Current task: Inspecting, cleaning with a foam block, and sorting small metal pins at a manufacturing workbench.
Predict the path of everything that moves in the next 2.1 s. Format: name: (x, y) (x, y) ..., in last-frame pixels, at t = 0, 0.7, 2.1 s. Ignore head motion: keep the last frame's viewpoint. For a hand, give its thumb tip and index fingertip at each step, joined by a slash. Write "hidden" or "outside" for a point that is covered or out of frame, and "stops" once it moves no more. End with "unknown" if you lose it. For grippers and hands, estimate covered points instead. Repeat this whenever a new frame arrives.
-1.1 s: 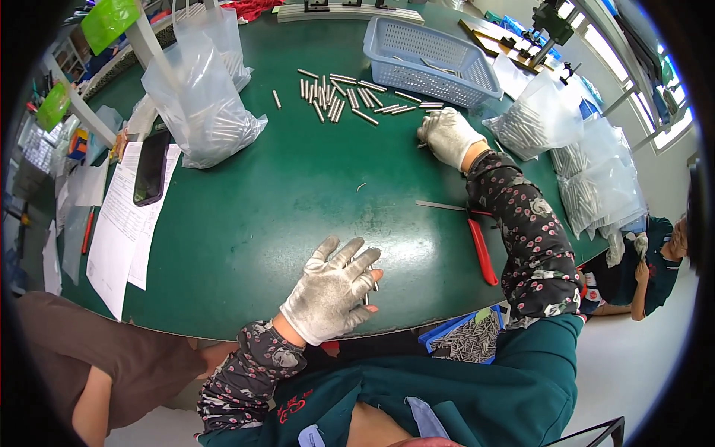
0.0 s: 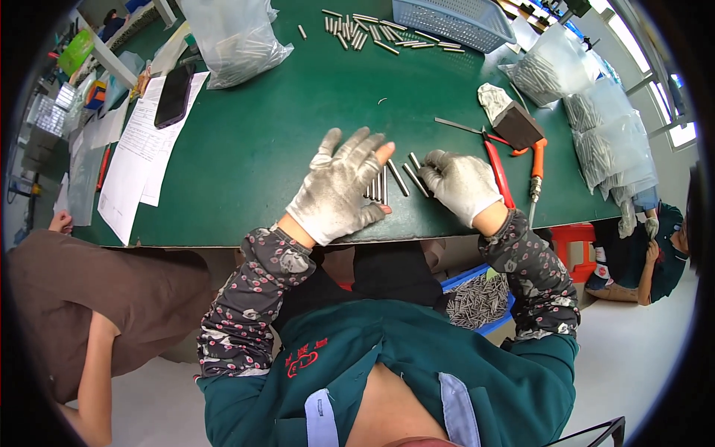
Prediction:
handful of metal pins: (413, 177) (391, 182) (394, 205)
left hand: (381, 213)/(391, 148) (374, 207)/(381, 144) (384, 239)/(403, 189)
right hand: (425, 172)/(429, 167) (385, 203)/(387, 157) (467, 77)/(455, 66)

